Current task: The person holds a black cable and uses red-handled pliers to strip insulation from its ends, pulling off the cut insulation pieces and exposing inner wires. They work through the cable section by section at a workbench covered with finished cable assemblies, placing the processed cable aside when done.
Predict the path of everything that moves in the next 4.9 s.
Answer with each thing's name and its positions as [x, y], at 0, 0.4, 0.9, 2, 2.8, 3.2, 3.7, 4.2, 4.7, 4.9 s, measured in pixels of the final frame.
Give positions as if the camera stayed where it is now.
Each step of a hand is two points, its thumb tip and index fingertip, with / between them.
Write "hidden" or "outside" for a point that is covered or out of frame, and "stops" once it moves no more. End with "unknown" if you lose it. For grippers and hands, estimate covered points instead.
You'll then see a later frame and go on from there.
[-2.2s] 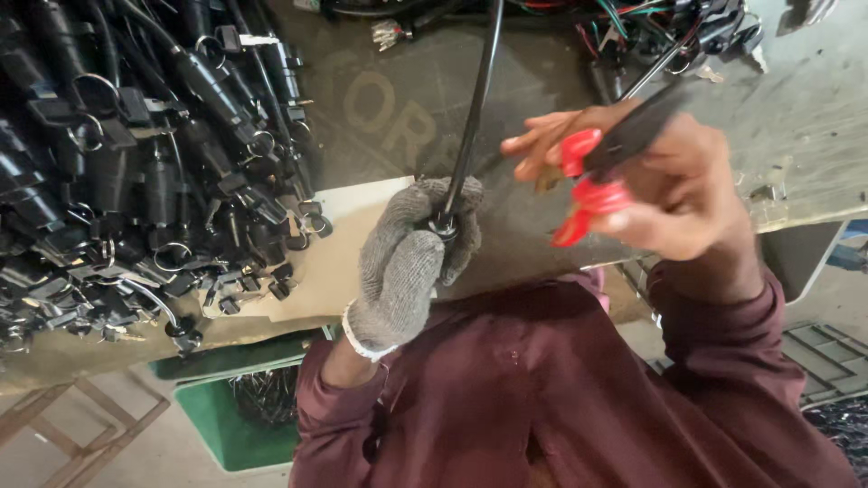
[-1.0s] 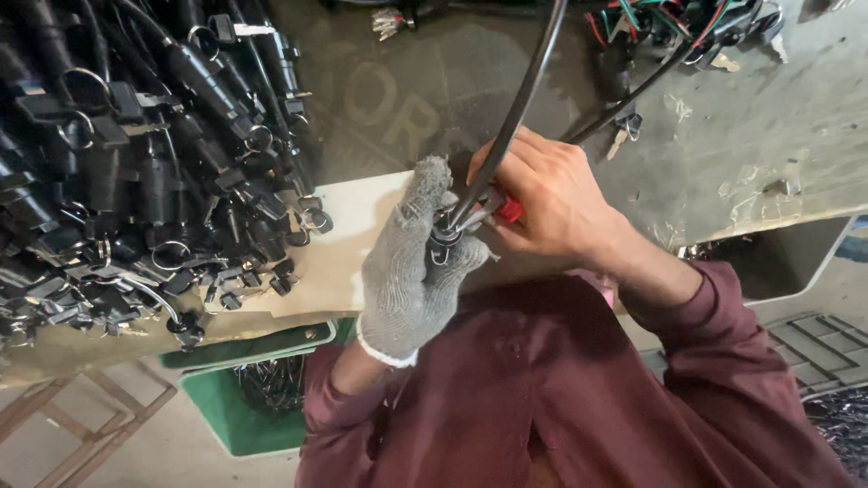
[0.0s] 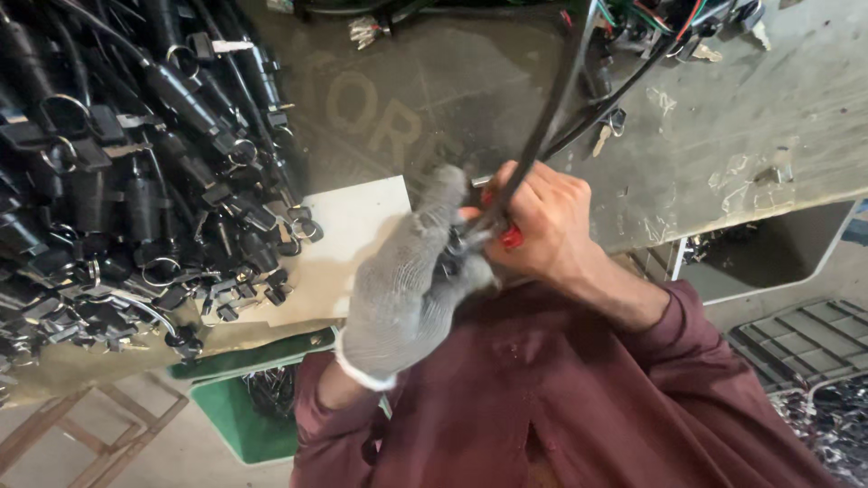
red-handled needle-nose pliers: [499, 230] [490, 218] [504, 190] stops
black cable with key switch: [599, 111] [599, 111] [566, 111] [381, 439] [640, 285] [592, 169] [336, 245] [307, 225] [295, 183] [317, 138]
left hand: [476, 269]/[459, 206] [470, 244]/[441, 181] unknown
right hand: [471, 212]/[486, 192] [482, 216]/[485, 186] [565, 143]/[558, 100] [422, 373]/[420, 351] outside/[797, 353] [752, 66]/[731, 4] [482, 228]/[474, 182] [486, 240]/[471, 194] [467, 227]/[456, 185] [467, 218]/[458, 181]

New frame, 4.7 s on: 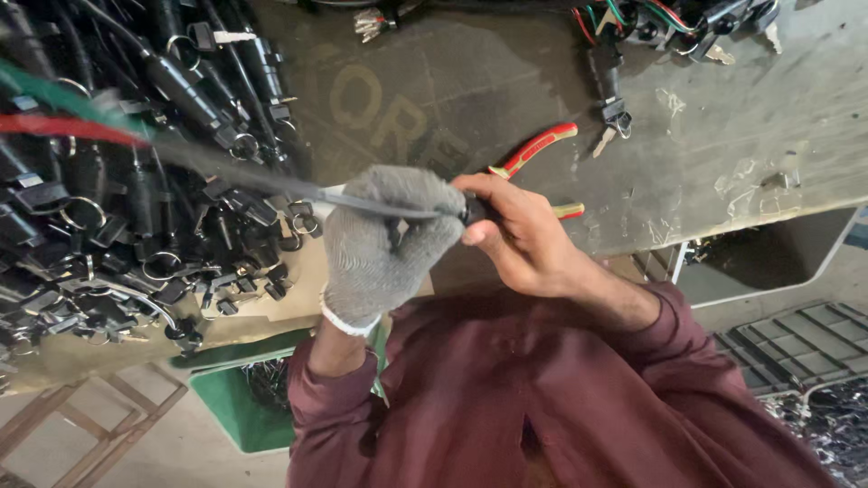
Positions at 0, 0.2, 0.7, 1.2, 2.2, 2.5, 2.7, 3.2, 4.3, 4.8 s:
red-handled needle-nose pliers: [515, 167] [515, 167] [515, 167] [515, 167] [526, 199] [508, 207] [507, 194] [505, 205] [519, 219] [494, 152]
black cable with key switch: [292, 187] [309, 145] [335, 171] [347, 169] [535, 103] [561, 104] [529, 99] [524, 90] [641, 145] hidden
left hand: [461, 225]/[443, 203] [451, 213]/[408, 163] [482, 246]/[491, 198] [488, 257]/[489, 242] [493, 273]/[484, 218] [490, 271]/[455, 166] [487, 276]/[450, 183] [475, 234]/[421, 183] [490, 294]/[481, 199] [209, 210]/[57, 174]
right hand: [466, 228]/[456, 186] [466, 219]/[458, 180] [485, 227]/[456, 214] [484, 267]/[462, 250] [510, 193]/[508, 178] [468, 208]/[512, 178] [476, 197]/[493, 168] [473, 199]/[507, 176] [487, 222]/[499, 193] [503, 122]/[534, 59]

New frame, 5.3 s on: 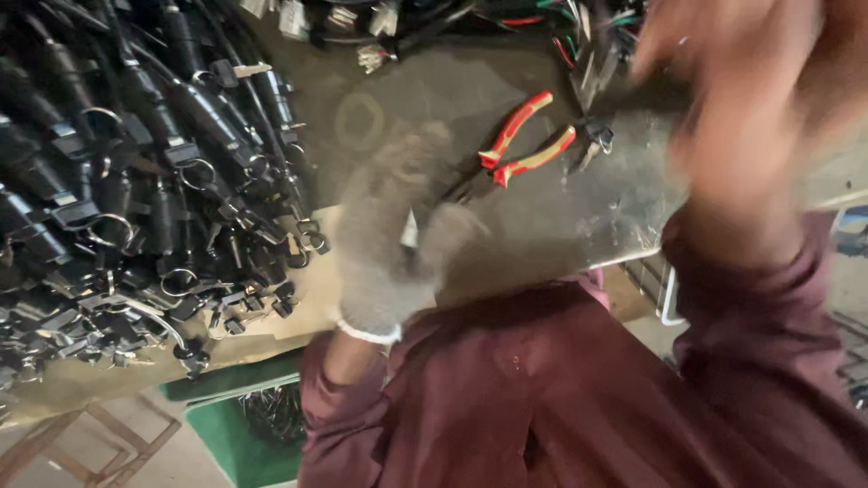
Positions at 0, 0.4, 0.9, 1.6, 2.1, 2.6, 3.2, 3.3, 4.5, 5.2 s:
red-handled needle-nose pliers: [499, 161] [499, 161] [499, 161] [499, 161] [499, 161] [499, 161] [499, 161] [499, 161] [499, 161] [541, 203]
black cable with key switch: hidden [525, 119] [449, 309] [654, 361] [388, 173] [312, 260] [341, 165] [339, 156] [402, 108] [558, 133]
left hand: [477, 215]/[435, 147] [492, 271]/[492, 234] [359, 306]/[406, 279] [622, 369]/[636, 345] [430, 242]/[441, 207] [470, 253]/[445, 226] [474, 236]/[452, 203] [473, 237]/[454, 202] [465, 223]/[468, 183] [447, 260]/[464, 205]

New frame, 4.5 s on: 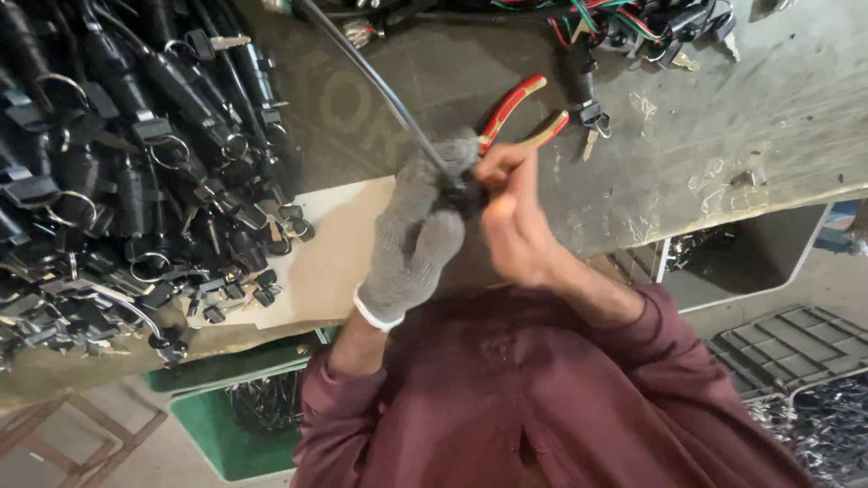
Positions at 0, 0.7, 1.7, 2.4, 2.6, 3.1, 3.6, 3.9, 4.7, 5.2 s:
red-handled needle-nose pliers: [499, 140] [527, 192] [494, 219] [494, 235] [504, 242] [486, 152] [503, 146] stops
black cable with key switch: [382, 89] [545, 117] [478, 119] [524, 115] [591, 164] hidden hidden hidden hidden hidden
black cable with key switch: hidden hidden hidden hidden hidden hidden hidden [488, 109] [402, 264] [649, 306]
left hand: [448, 213]/[452, 171] [425, 250]/[446, 193] [466, 254]/[410, 204] [470, 289]/[437, 202] [478, 309]/[468, 218] [207, 219]/[96, 180] [487, 223]/[459, 156] [497, 255]/[497, 224] [367, 286]/[394, 242] [581, 334]/[580, 311]
right hand: [460, 229]/[465, 162] [483, 209]/[476, 180] [482, 228]/[499, 198] [474, 229]/[477, 201] [465, 240]/[481, 213] [478, 182]/[504, 100] unknown

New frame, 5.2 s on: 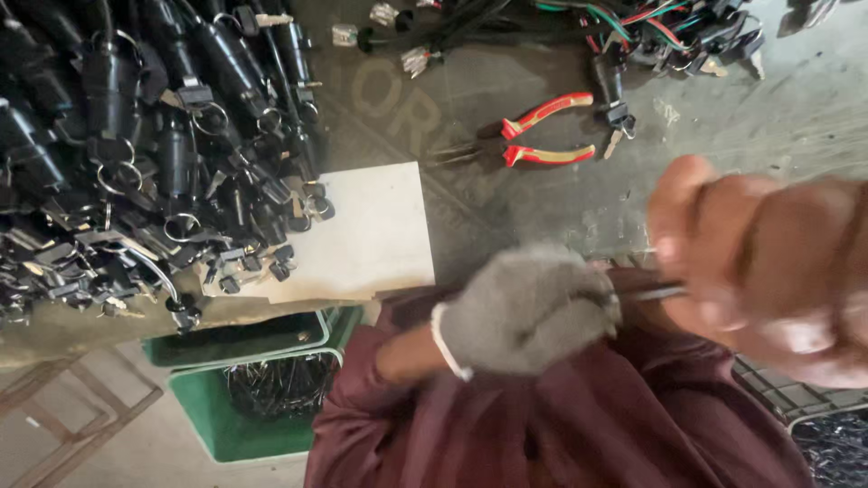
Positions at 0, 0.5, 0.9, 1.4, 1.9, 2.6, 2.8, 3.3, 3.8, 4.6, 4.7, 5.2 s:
red-handled needle-nose pliers: [518, 141] [518, 141] [518, 141] [518, 141] [518, 141] [518, 141] [520, 144] [596, 136] [540, 218] [505, 216] [506, 219] [515, 210]
black cable with key switch: [658, 291] [370, 183] [337, 234] [330, 159] [370, 158] [359, 91] [378, 83] [421, 84] [553, 110] [509, 105] [512, 108] [557, 104]
left hand: [589, 323]/[588, 301] [445, 198]/[440, 161] [475, 224]/[439, 178] [477, 207]/[463, 163] [507, 260]/[516, 213] [486, 212]/[475, 157] [458, 208]/[465, 176] [486, 225]/[474, 192] [526, 275]/[489, 208] [487, 247]/[463, 186] [489, 245]/[454, 181] [461, 221]/[443, 186]
right hand: [807, 308]/[771, 238] [484, 200]/[479, 156] [484, 213]/[482, 172] [492, 204]/[480, 186] [491, 242]/[481, 248] [492, 208]/[505, 160] [490, 209]/[522, 125] [610, 163]/[553, 152] [514, 236]/[510, 216] [494, 223]/[496, 187] [488, 224]/[497, 191] [514, 217]/[526, 192]

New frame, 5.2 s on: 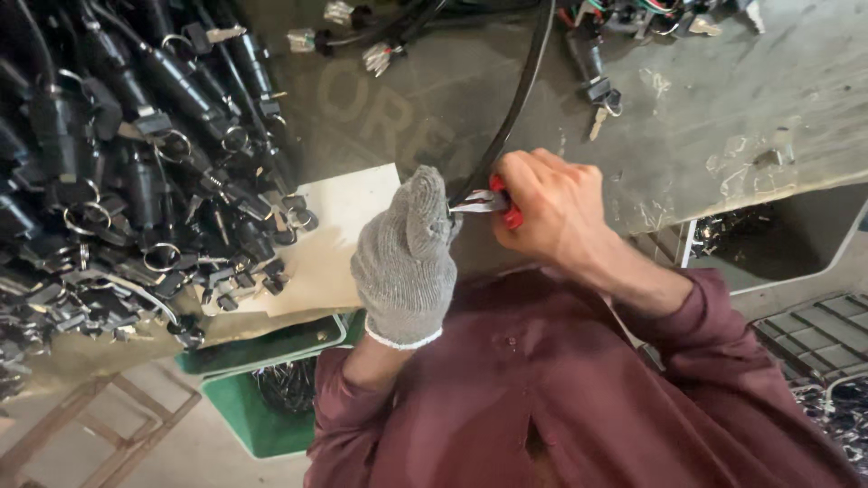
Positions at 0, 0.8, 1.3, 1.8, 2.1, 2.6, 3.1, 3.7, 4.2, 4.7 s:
red-handled needle-nose pliers: [498, 202] [503, 217] [504, 123] stops
black cable with key switch: [525, 88] [545, 112] [361, 100] [57, 79] stops
black cable with key switch: hidden hidden hidden hidden [544, 36] [455, 252] [410, 240] [576, 281] [344, 196] [333, 258]
left hand: [445, 218]/[416, 186] [479, 276]/[457, 200] [223, 237]/[99, 184] [498, 196]/[475, 128] [561, 216]/[549, 128] [449, 208]/[462, 180] [383, 260]/[433, 234] [570, 314]/[549, 268] [442, 205]/[428, 171] [474, 226]/[444, 193]
right hand: [501, 208]/[509, 182] [469, 224]/[475, 190] [505, 37]/outside outside [572, 118]/[582, 128] [454, 314]/[441, 314] [443, 259]/[449, 231] outside/[845, 350] [475, 225]/[466, 175] [494, 217]/[476, 178]

